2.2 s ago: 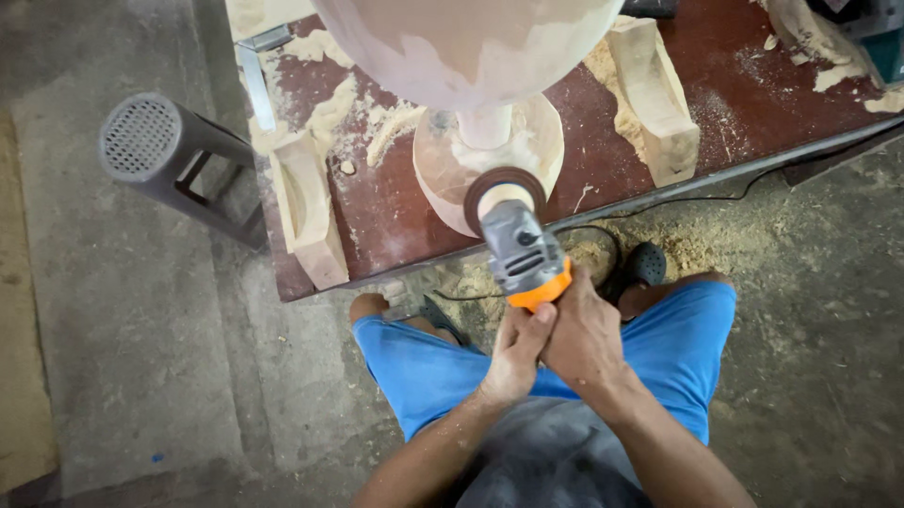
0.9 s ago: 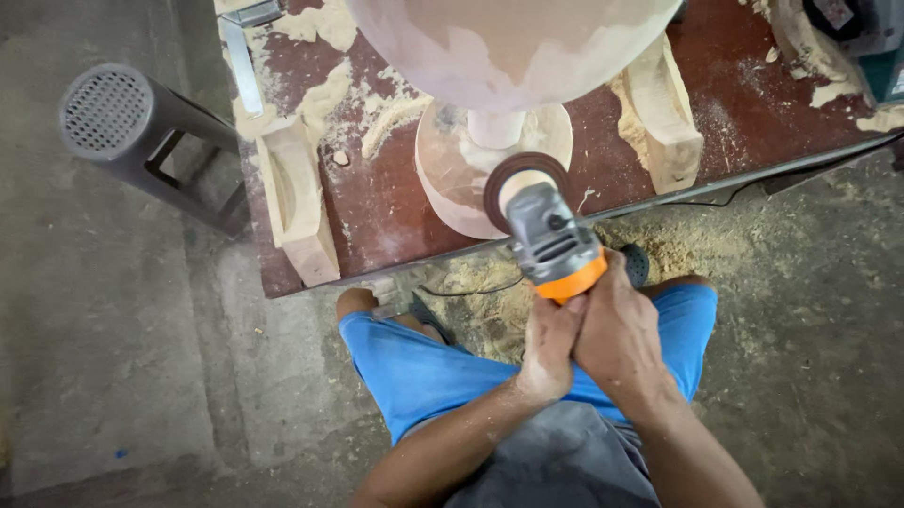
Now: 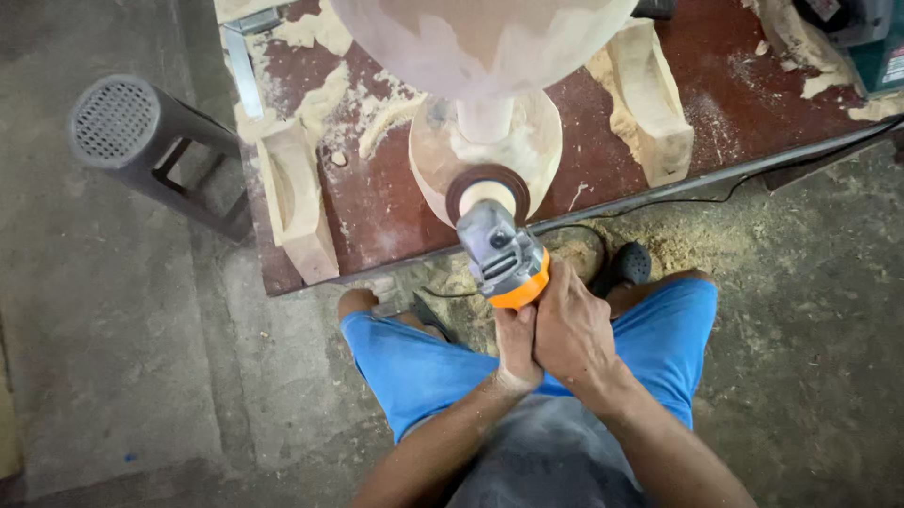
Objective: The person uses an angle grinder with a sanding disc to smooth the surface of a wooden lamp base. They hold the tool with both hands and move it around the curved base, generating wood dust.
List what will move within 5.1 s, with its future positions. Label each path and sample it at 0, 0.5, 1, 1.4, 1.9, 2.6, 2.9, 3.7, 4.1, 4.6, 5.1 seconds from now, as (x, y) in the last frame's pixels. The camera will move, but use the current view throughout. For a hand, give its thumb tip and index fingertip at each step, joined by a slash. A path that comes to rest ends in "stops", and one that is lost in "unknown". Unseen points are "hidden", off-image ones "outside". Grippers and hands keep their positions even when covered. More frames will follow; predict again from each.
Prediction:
orange and grey angle grinder: (507, 264) (599, 237) (512, 251) (550, 242) (635, 204) (562, 265) (600, 232) (548, 271) (603, 252) (531, 273) (608, 246)
left hand: (535, 303)/(542, 274) (607, 283)/(610, 253) (544, 279)/(542, 251) (580, 271)/(574, 244) (647, 254)/(647, 224) (574, 308)/(589, 278) (606, 272)/(607, 239) (562, 313)/(573, 285) (598, 295)/(599, 260) (553, 306)/(557, 285) (605, 291)/(604, 272)
right hand: (538, 299)/(556, 265) (587, 265)/(614, 238) (546, 285)/(560, 250) (579, 284)/(596, 242) (602, 242)/(639, 209) (559, 296)/(596, 262) (577, 259)/(612, 236) (542, 301)/(574, 262) (563, 275)/(611, 254) (535, 299)/(567, 257) (573, 274)/(613, 252)

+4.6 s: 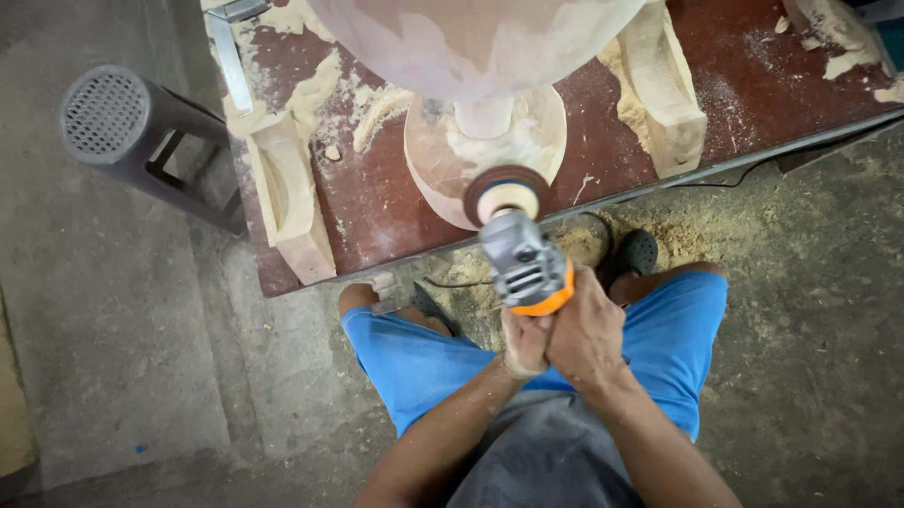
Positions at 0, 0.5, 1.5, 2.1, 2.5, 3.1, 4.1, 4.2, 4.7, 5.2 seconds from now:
orange and grey angle grinder: (528, 272) (607, 245) (594, 244) (547, 267) (589, 245) (557, 237) (552, 223) (566, 225) (621, 180) (508, 225)
left hand: (550, 307)/(555, 284) (604, 293)/(603, 273) (585, 289)/(596, 259) (561, 302)/(570, 276) (589, 293)/(595, 264) (573, 283)/(589, 265) (573, 267)/(579, 260) (590, 267)/(593, 283) (632, 231)/(623, 209) (533, 268)/(552, 251)
right hand: (532, 300)/(565, 257) (571, 274)/(612, 250) (564, 269)/(609, 243) (543, 293)/(578, 252) (565, 277)/(614, 247) (560, 274)/(596, 236) (564, 265)/(596, 226) (561, 265)/(602, 223) (582, 218)/(625, 187) (533, 268)/(564, 229)

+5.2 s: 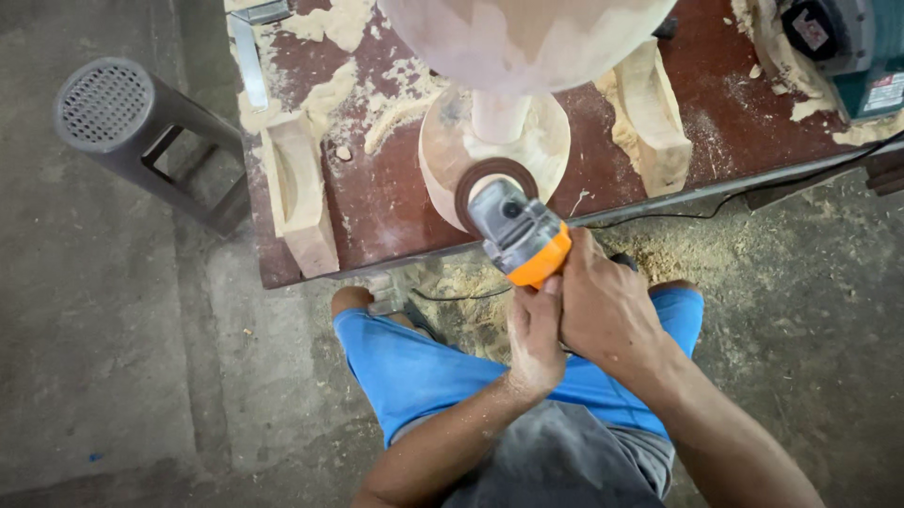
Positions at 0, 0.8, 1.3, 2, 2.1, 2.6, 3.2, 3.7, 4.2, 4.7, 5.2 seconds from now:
orange and grey angle grinder: (527, 243) (625, 225) (559, 224) (619, 219) (568, 225) (608, 200) (545, 237) (637, 213) (596, 246) (549, 264) (621, 224)
left hand: (550, 285)/(567, 271) (641, 280)/(640, 281) (589, 265)/(606, 280) (656, 266)/(665, 266) (604, 268)/(619, 271) (640, 274)/(659, 237) (574, 280)/(588, 261) (647, 267)/(642, 251) (601, 293)/(603, 267) (566, 308)/(568, 270) (627, 271)/(615, 249)
right hand: (547, 285)/(579, 251) (602, 270)/(641, 229) (546, 278)/(578, 230) (600, 266)/(637, 215) (556, 277)/(586, 216) (588, 256)/(597, 212) (542, 282)/(603, 243) (604, 253)/(649, 219) (575, 287)/(623, 250) (553, 305)/(595, 267) (585, 258)/(628, 234)

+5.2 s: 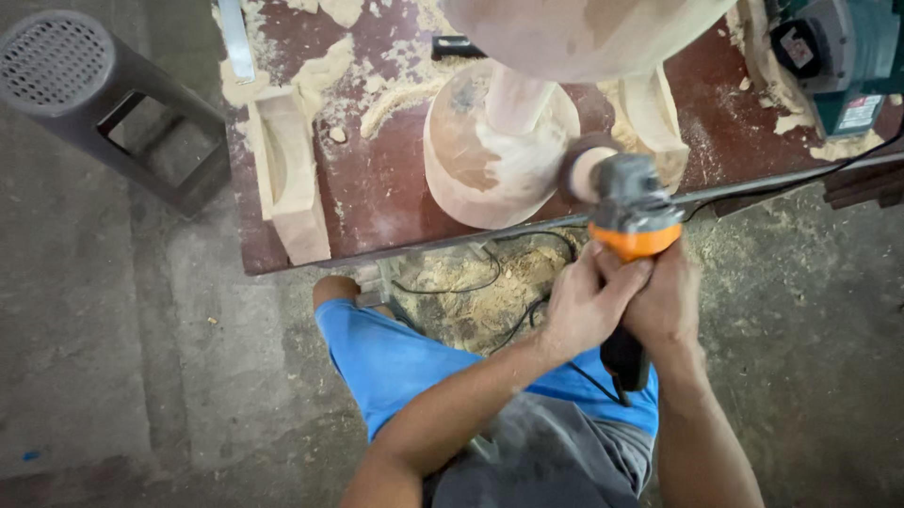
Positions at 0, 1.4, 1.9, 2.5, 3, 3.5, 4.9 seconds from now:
orange and grey angle grinder: (634, 219) (521, 269) (603, 264) (544, 277) (535, 275) (518, 283) (555, 270)
left hand: (639, 266)/(625, 244) (535, 311)/(545, 286) (591, 307)/(592, 271) (552, 311)/(560, 284) (550, 312)/(551, 289) (531, 320)/(533, 294) (569, 302)/(566, 275)
right hand: (596, 251)/(637, 230) (512, 302)/(558, 261) (562, 283)/(612, 267) (524, 303)/(574, 268) (518, 295)/(561, 265) (509, 307)/(547, 269) (549, 282)/(574, 264)

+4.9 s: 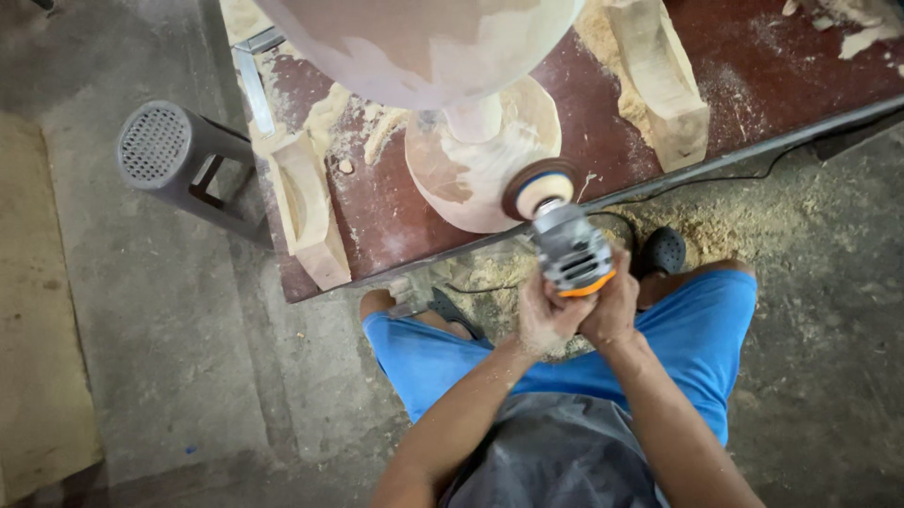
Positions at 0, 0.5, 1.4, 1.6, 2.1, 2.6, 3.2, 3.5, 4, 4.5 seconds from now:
orange and grey angle grinder: (575, 258) (539, 266) (563, 258) (512, 263) (621, 246) (535, 266) (581, 253) (533, 256) (603, 228) (555, 247)
left hand: (590, 293)/(585, 264) (510, 286)/(547, 265) (580, 298)/(585, 279) (532, 300)/(531, 275) (617, 299)/(603, 282) (556, 308)/(561, 284) (595, 299)/(600, 279) (560, 295)/(565, 286) (623, 268)/(610, 247) (578, 285)/(573, 254)
right hand: (572, 273)/(602, 247) (544, 291)/(577, 261) (557, 293)/(597, 256) (534, 295)/(555, 250) (581, 279)/(640, 254) (533, 301)/(567, 259) (568, 288)/(607, 251) (553, 291)/(572, 242) (576, 262)/(623, 228) (549, 274)/(574, 241)

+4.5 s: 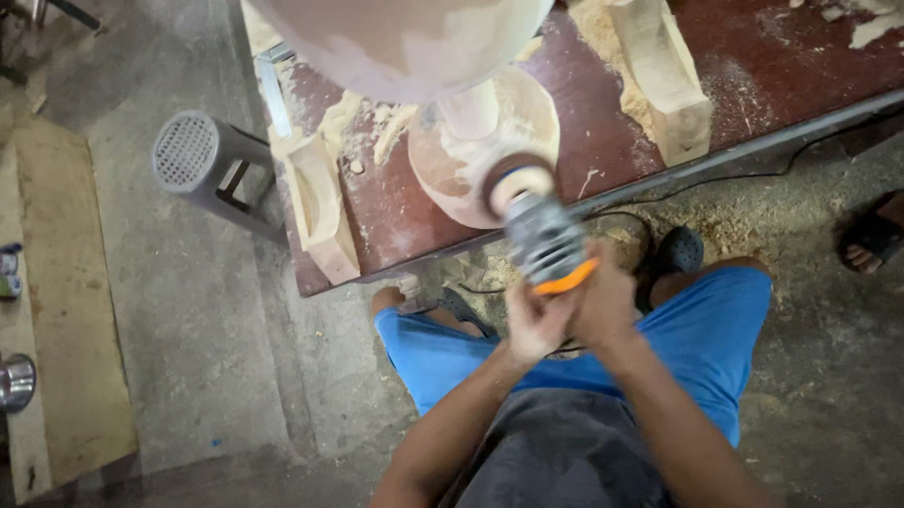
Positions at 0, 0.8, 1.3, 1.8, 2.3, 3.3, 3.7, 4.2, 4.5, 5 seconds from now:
orange and grey angle grinder: (548, 251) (590, 239) (535, 264) (586, 235) (547, 250) (494, 263) (580, 236) (549, 230) (519, 244) (594, 191)
left hand: (571, 290)/(566, 258) (603, 277)/(615, 261) (557, 293)/(561, 272) (600, 275)/(581, 249) (566, 288)/(561, 266) (523, 302)/(526, 277) (593, 285)/(591, 261) (566, 279)/(571, 254) (547, 285)/(557, 274) (617, 230)/(607, 208)
right hand: (544, 278)/(568, 244) (573, 263)/(606, 235) (535, 290)/(566, 246) (561, 263)/(603, 234) (538, 280)/(581, 237) (526, 293)/(541, 243) (560, 273)/(615, 232) (551, 270)/(587, 223) (548, 277)/(566, 222) (569, 233)/(628, 181)

